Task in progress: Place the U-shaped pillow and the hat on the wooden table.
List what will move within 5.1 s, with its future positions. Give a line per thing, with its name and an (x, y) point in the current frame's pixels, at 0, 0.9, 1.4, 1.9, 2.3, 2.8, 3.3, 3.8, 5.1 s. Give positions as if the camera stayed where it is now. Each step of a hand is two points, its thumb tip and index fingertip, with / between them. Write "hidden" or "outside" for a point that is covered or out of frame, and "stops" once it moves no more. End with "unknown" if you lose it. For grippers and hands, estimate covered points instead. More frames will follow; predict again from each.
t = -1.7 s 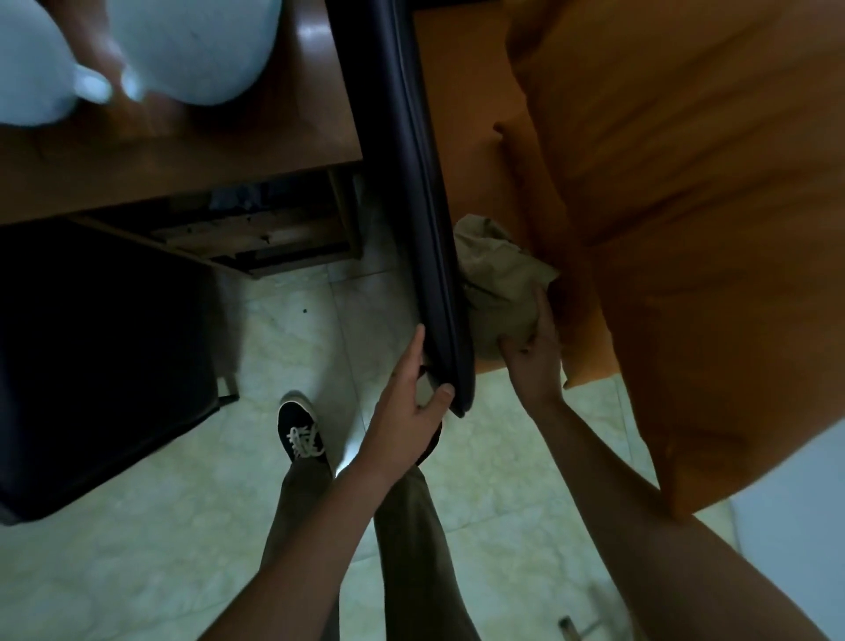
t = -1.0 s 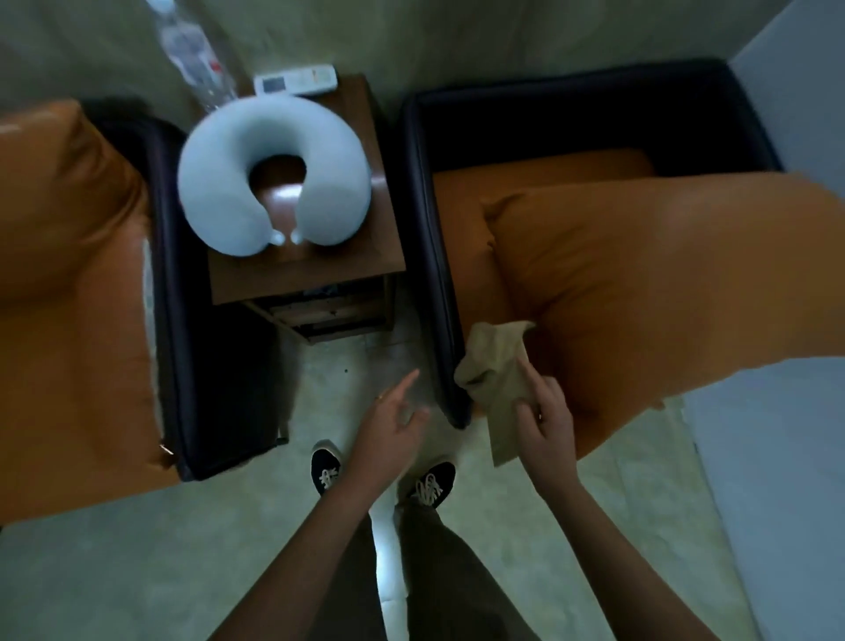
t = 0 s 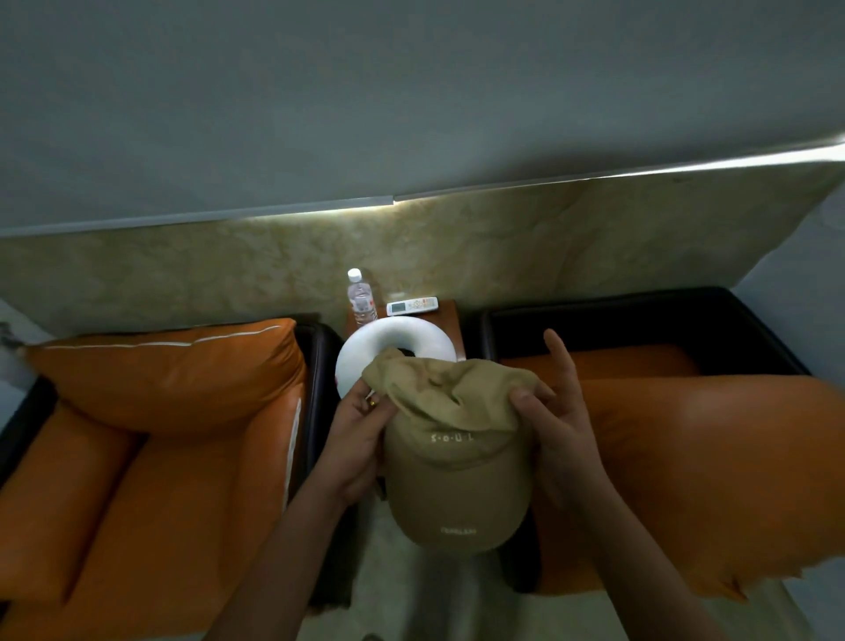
khaki baseball cap: (456, 447) (403, 395) (411, 374) (379, 334) (378, 331) (380, 346) (394, 346) (391, 338) (394, 339)
left hand: (403, 393)/(404, 366) (339, 360)/(347, 347) (361, 331)/(374, 330) (347, 278)/(362, 281) (350, 278)/(361, 276) (364, 303)/(352, 311) (378, 311)/(369, 315) (384, 334)/(372, 320) (638, 551)/(643, 519)
right hand: (512, 396)/(541, 334) (457, 351)/(453, 353) (452, 323)/(448, 327) (402, 294)/(412, 281) (407, 284)/(404, 293) (404, 299)/(399, 304) (420, 313)/(416, 308) (393, 338)/(409, 323) (685, 571)/(697, 547)

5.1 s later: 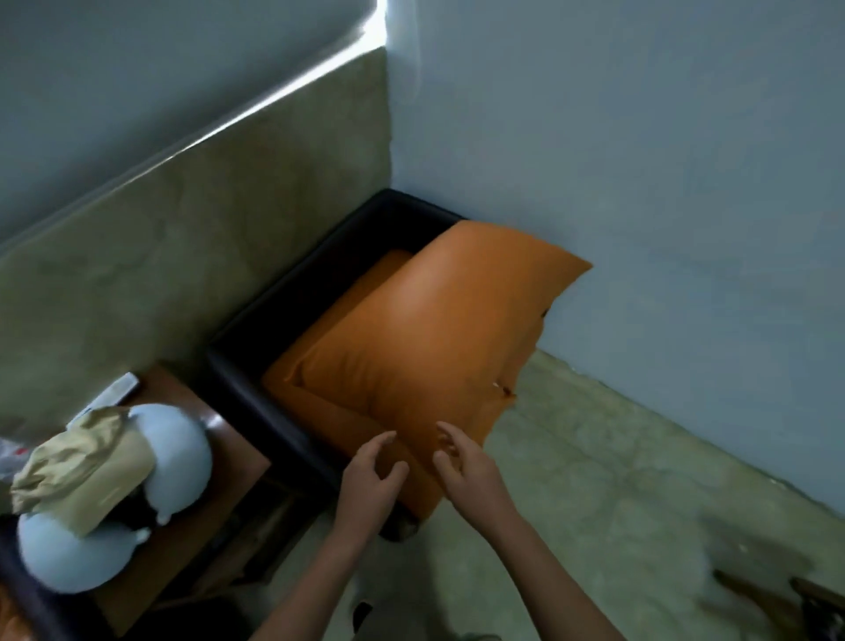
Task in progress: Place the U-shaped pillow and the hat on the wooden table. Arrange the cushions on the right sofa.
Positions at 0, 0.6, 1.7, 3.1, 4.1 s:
large orange cushion: (429, 337) (429, 337) (445, 333) (403, 301) (371, 280)
left hand: (406, 463)/(397, 433) (467, 401)/(439, 382) (468, 407)/(421, 410) (342, 319)/(298, 323) (259, 257)/(233, 250)
right hand: (436, 448)/(437, 420) (582, 355)/(576, 344) (573, 265)/(565, 247) (497, 198)/(493, 185) (429, 166)/(431, 158)

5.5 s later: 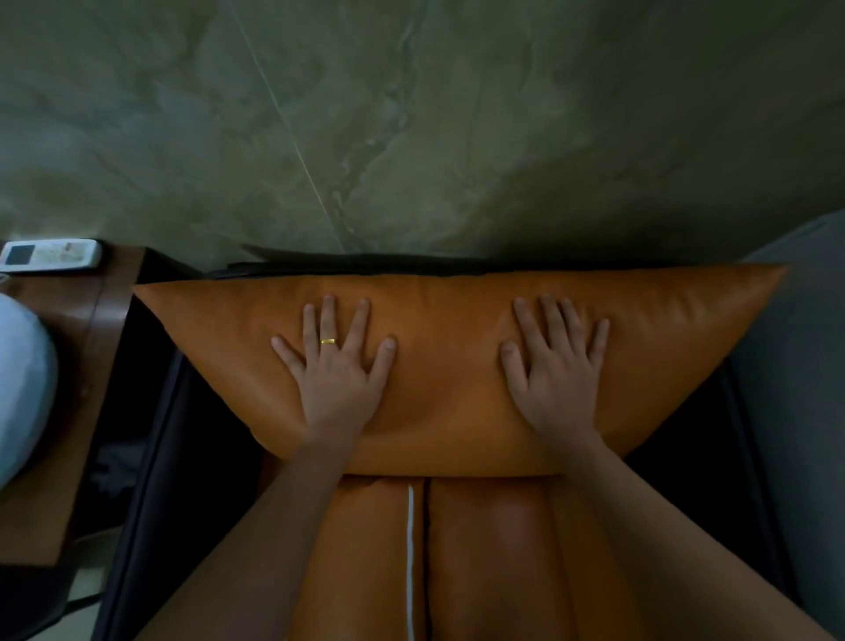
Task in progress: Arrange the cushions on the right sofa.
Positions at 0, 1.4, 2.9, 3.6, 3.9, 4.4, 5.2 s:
large orange cushion: (449, 370) (446, 365) (457, 374) (385, 389) stops
small orange cushion: (363, 562) (363, 562) (363, 562) (396, 582) (403, 580) (315, 534) (294, 569)
left hand: (386, 340)/(361, 304) (286, 302)/(259, 282) (408, 469)/(389, 419) (276, 592)/(297, 585) (284, 631)/(284, 590) outside/(139, 625) outside
right hand: (512, 344)/(530, 304) (608, 291)/(630, 270) (491, 435)/(518, 385) outside/(384, 581) outside/(378, 595) outside/(317, 586) outside/(293, 582)

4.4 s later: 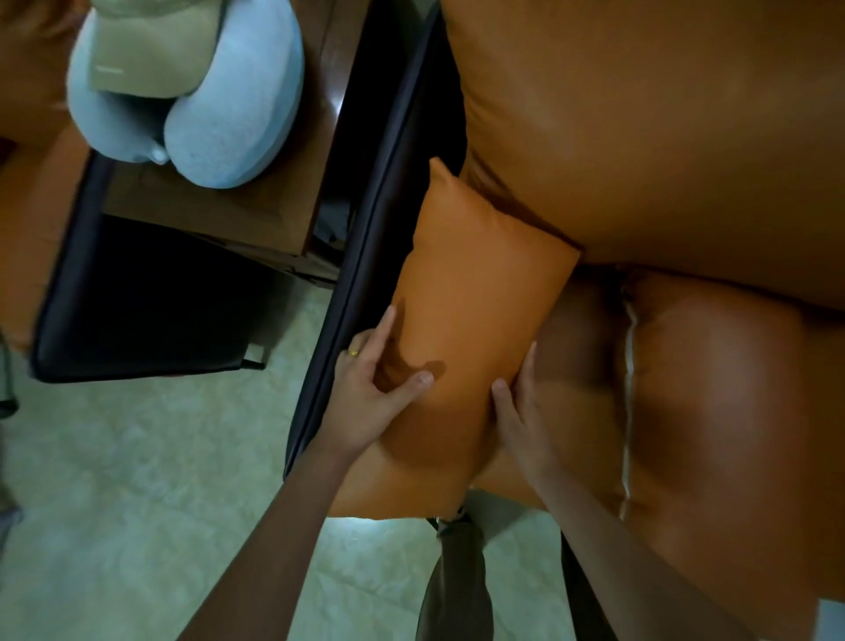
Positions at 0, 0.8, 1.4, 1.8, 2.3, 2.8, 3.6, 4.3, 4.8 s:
small orange cushion: (449, 357) (430, 378) (429, 374) (436, 355) (424, 357) (410, 339) stops
small orange cushion: (720, 443) (720, 443) (720, 443) (720, 443) (720, 443) (700, 455) (674, 446) (680, 466) (703, 479)
left hand: (434, 376)/(389, 305) (437, 406)/(375, 334) (444, 402)/(387, 336) (451, 368)/(404, 309) (500, 358)/(486, 296) (699, 410)/(718, 368) (767, 360)/(791, 310) (769, 389)/(788, 331) (795, 388)/(835, 336)
right hand: (493, 376)/(535, 336) (457, 384)/(505, 331) (460, 351)/(509, 315) (465, 323)/(512, 288) (539, 355)/(577, 321) (836, 524)/outside (803, 588)/(826, 606) (786, 609)/(815, 624) (807, 635)/outside

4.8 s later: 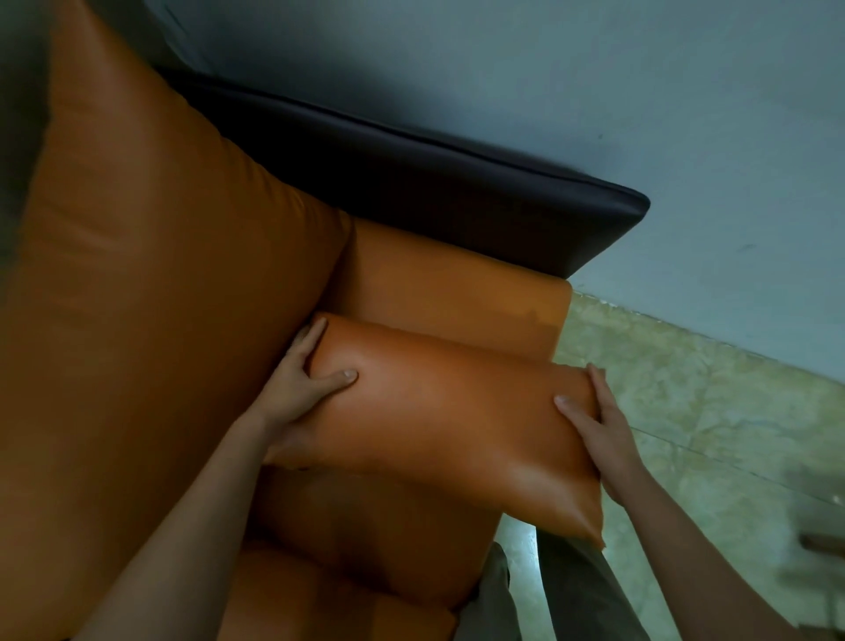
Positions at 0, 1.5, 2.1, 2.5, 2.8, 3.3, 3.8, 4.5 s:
small orange cushion: (323, 605) (323, 605) (323, 605) (323, 605) (323, 605) (323, 605) (323, 605) (305, 620)
small orange cushion: (449, 416) (480, 271) (462, 273) (462, 283) (421, 262) (439, 264) (458, 262) (458, 262)
left hand: (354, 372)/(327, 316) (385, 239)/(330, 170) (540, 295)/(541, 219) (523, 303)/(524, 228) (454, 274)/(457, 207) (436, 249)/(406, 194) (417, 300)/(383, 257) outside
right hand: (559, 394)/(591, 359) (568, 319)/(648, 260) (587, 312)/(641, 273) (576, 319)/(588, 302) (512, 281)/(528, 278) (534, 290)/(551, 283) (542, 338)/(555, 324) outside

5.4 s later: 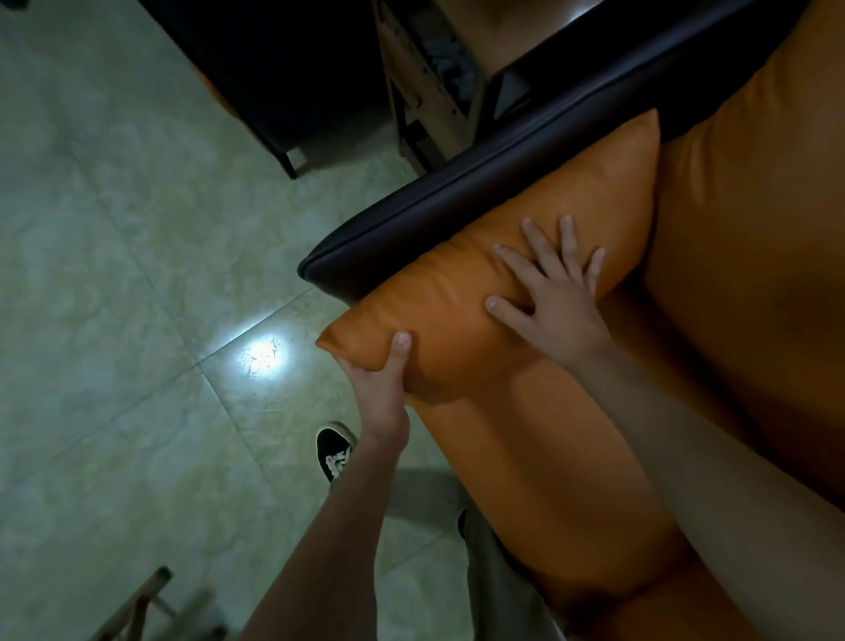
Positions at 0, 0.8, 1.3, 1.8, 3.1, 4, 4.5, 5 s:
large orange cushion: (759, 251) (759, 251) (759, 251) (759, 251) (759, 251) (751, 312) (764, 318) (779, 309)
small orange cushion: (502, 271) (521, 251) (525, 269) (602, 252) stops
left hand: (409, 334)/(348, 322) (464, 312)/(394, 281) (396, 318)/(362, 285) (403, 376)/(353, 306) outside outside outside outside
right hand: (490, 297)/(499, 246) (504, 278)/(502, 241) (628, 188)/(637, 152) (616, 271)/(644, 229) outside outside outside outside

